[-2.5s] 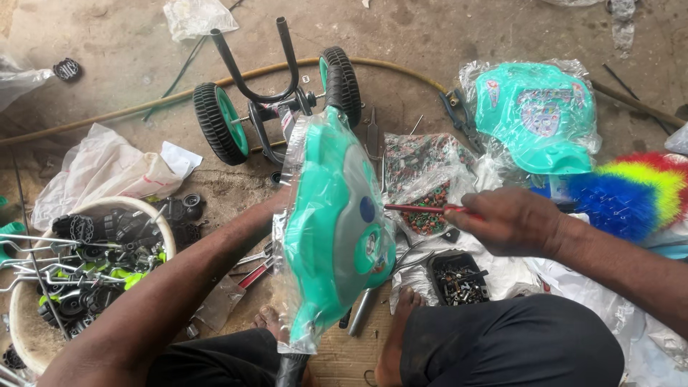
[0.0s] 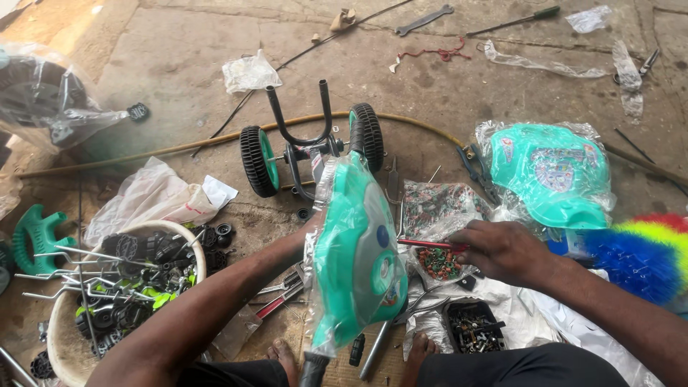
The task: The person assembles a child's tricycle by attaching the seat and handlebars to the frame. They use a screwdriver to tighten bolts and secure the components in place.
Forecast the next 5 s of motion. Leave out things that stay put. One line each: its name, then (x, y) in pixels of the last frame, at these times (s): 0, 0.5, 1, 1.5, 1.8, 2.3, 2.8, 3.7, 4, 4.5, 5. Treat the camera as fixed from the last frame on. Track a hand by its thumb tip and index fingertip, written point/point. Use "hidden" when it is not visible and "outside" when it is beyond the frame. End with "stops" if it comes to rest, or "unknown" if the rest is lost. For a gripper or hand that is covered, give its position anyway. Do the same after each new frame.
teal and black child's tricycle: hidden hidden (331, 229) (333, 233) (338, 229) (335, 223) (335, 223) (364, 205) (349, 188) (341, 193) (309, 187)
red screwdriver: (443, 245) (464, 218) (418, 150) (436, 146) (422, 145) (460, 204) (493, 256) stops
right hand: (459, 259)/(453, 245) (473, 240)/(472, 228) (428, 203)/(428, 188) (416, 202)/(424, 191) (423, 195)/(434, 179) (412, 244)/(420, 219) outside (453, 230)/(474, 228) (438, 129)/(453, 101) (489, 102)/(460, 95) (359, 149)/(358, 131)

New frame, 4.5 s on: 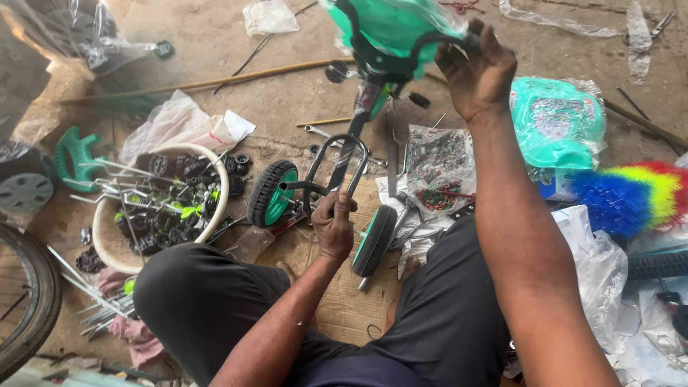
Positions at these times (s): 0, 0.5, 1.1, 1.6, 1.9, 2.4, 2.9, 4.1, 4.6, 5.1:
teal and black child's tricycle: (357, 118) (328, 118) (354, 97) stops
teal tricycle seat in clear plastic wrap: (554, 121) (554, 121) (554, 121) (554, 121) (586, 99) (615, 76) outside (420, 252) (429, 260) (386, 273)
left hand: (341, 193)/(350, 206) (356, 151)/(358, 162) (383, 182)/(374, 161) (400, 253)/(402, 237) (391, 250)/(387, 235) (402, 249)/(404, 230) (454, 233)/(453, 188) (369, 238)/(380, 209) (383, 272)/(384, 256) (374, 203)/(360, 179)
right hand: (493, 30)/(471, 28) (377, 73)/(377, 62) (411, 175)/(412, 161) (583, 187)/(580, 201) (594, 163)/(582, 176) (634, 116)/(645, 112) outside (457, 200)/(453, 181) (458, 204)/(449, 184) (440, 215)/(422, 197)

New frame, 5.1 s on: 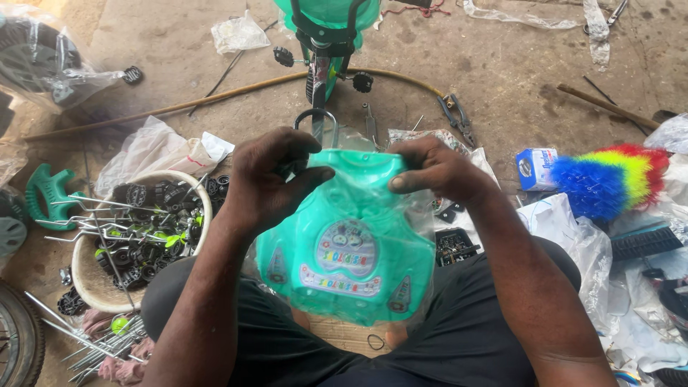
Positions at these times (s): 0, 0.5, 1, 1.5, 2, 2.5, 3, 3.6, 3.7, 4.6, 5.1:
teal and black child's tricycle: (320, 95) (320, 95) (320, 95) (320, 95) (320, 95) (320, 95) (320, 95) (320, 95) (320, 95) (286, 138) (274, 207)
teal tricycle seat in clear plastic wrap: (347, 239) (367, 232) (351, 231) (347, 201) (336, 211) (336, 210) (334, 210) (340, 252) (349, 239) (448, 79) (405, 112)
left hand: (332, 179)/(317, 158) (320, 222)/(308, 195) (340, 181)/(334, 169) (330, 158)/(317, 153) (335, 167)/(325, 164) (328, 162)/(318, 159) (316, 153)/(305, 152) (304, 177)/(298, 173) (282, 166)/(272, 158) (270, 142)/(274, 160) (274, 166)/(274, 169)
right hand: (395, 189)/(381, 176) (384, 200)/(379, 184) (379, 210)/(372, 191) (389, 148)/(390, 127) (372, 181)/(364, 127) (370, 151)/(341, 129) (345, 160)/(335, 155) (322, 204)/(319, 187) (336, 180)/(333, 172) (571, 38)/(549, 37) (557, 44)/(532, 37)

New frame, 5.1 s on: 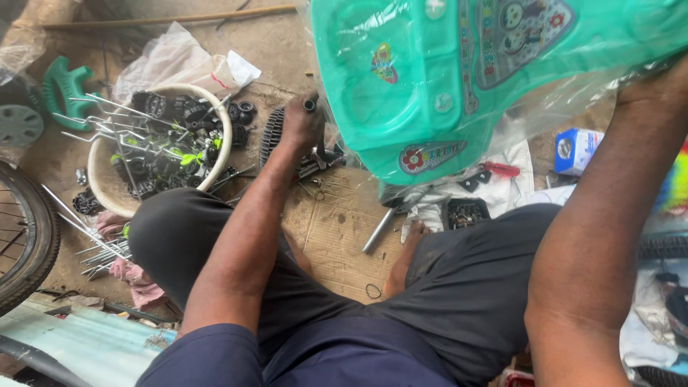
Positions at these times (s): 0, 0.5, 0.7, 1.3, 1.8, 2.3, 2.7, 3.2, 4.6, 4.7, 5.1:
teal and black child's tricycle: (317, 145) (331, 168) (338, 158) outside stops
teal tricycle seat in clear plastic wrap: (478, 65) (474, 55) (485, 42) (370, 92) (361, 73) (374, 85) (358, 68) (357, 82) (360, 63) stops
left hand: (319, 104)/(318, 108) (314, 126)/(314, 142) (316, 121)/(317, 135) (293, 91)/(294, 87) (304, 45)/(293, 21) (310, 67)/(291, 70) (300, 53)/(281, 54) (335, 103)/(327, 62) (322, 112)/(319, 55) stops
right hand: outside outside outside outside outside outside (370, 143)/(373, 75) (372, 127)/(382, 82) (436, 79)/(429, 87) stops

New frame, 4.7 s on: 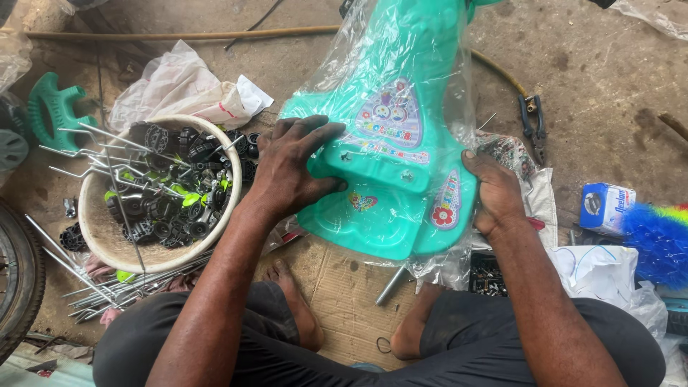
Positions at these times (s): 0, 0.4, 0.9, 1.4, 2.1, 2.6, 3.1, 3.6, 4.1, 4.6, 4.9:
teal tricycle seat in clear plastic wrap: (385, 131) (386, 131) (385, 134) (387, 132) (384, 130) (387, 132) (396, 108) (401, 82) (390, 135) stops
left hand: (340, 193)/(342, 131) (341, 193)/(341, 133) (342, 191)/(337, 132) (342, 190)/(338, 129) (343, 189)/(340, 129) (345, 190)/(345, 131) (340, 158)/(329, 101) (326, 127)/(313, 69) (336, 183)/(347, 129) stops
right hand: (468, 156)/(457, 157) (465, 158)/(458, 160) (466, 153)/(458, 154) (462, 156)/(454, 150) (456, 153)/(450, 149) (460, 160)/(452, 154) (531, 140)/(516, 102) (525, 163)/(495, 128) (458, 214)/(454, 200) (454, 201)/(477, 164) (467, 155)/(462, 104)

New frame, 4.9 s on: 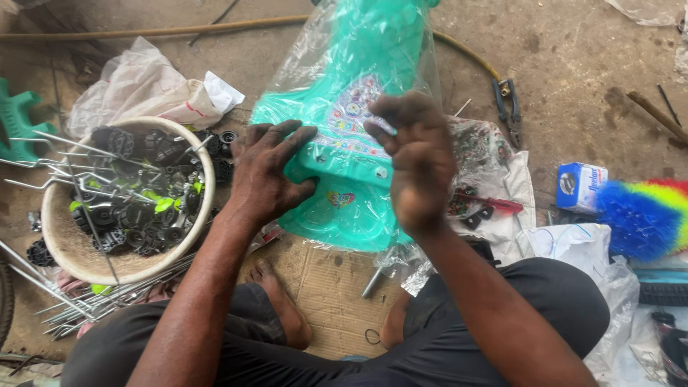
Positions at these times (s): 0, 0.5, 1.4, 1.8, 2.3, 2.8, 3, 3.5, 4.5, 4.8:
teal and black child's tricycle: outside outside outside outside outside outside outside (394, 45) (363, 112) (371, 103)
teal tricycle seat in clear plastic wrap: (355, 129) (340, 127) (339, 127) (340, 128) (342, 128) (353, 128) (354, 129) (407, 142) (558, 143) (520, 196)
left hand: (309, 186)/(314, 132) (309, 187)/(311, 131) (310, 183)/(311, 129) (310, 185)/(313, 129) (307, 179)/(313, 124) (312, 178)/(311, 125) (315, 178)/(311, 125) (345, 175)/(323, 95) (278, 97)/(303, 106) (320, 106)/(347, 123)
right hand: (426, 151)/(420, 99) (365, 142)/(361, 121) (332, 176)/(325, 162) (332, 180)/(341, 139) (334, 184)/(342, 134) (384, 142)/(401, 109) (430, 138)/(440, 134) (506, 160)/(502, 120) (603, 198)/(595, 186) (598, 172)/(589, 178)

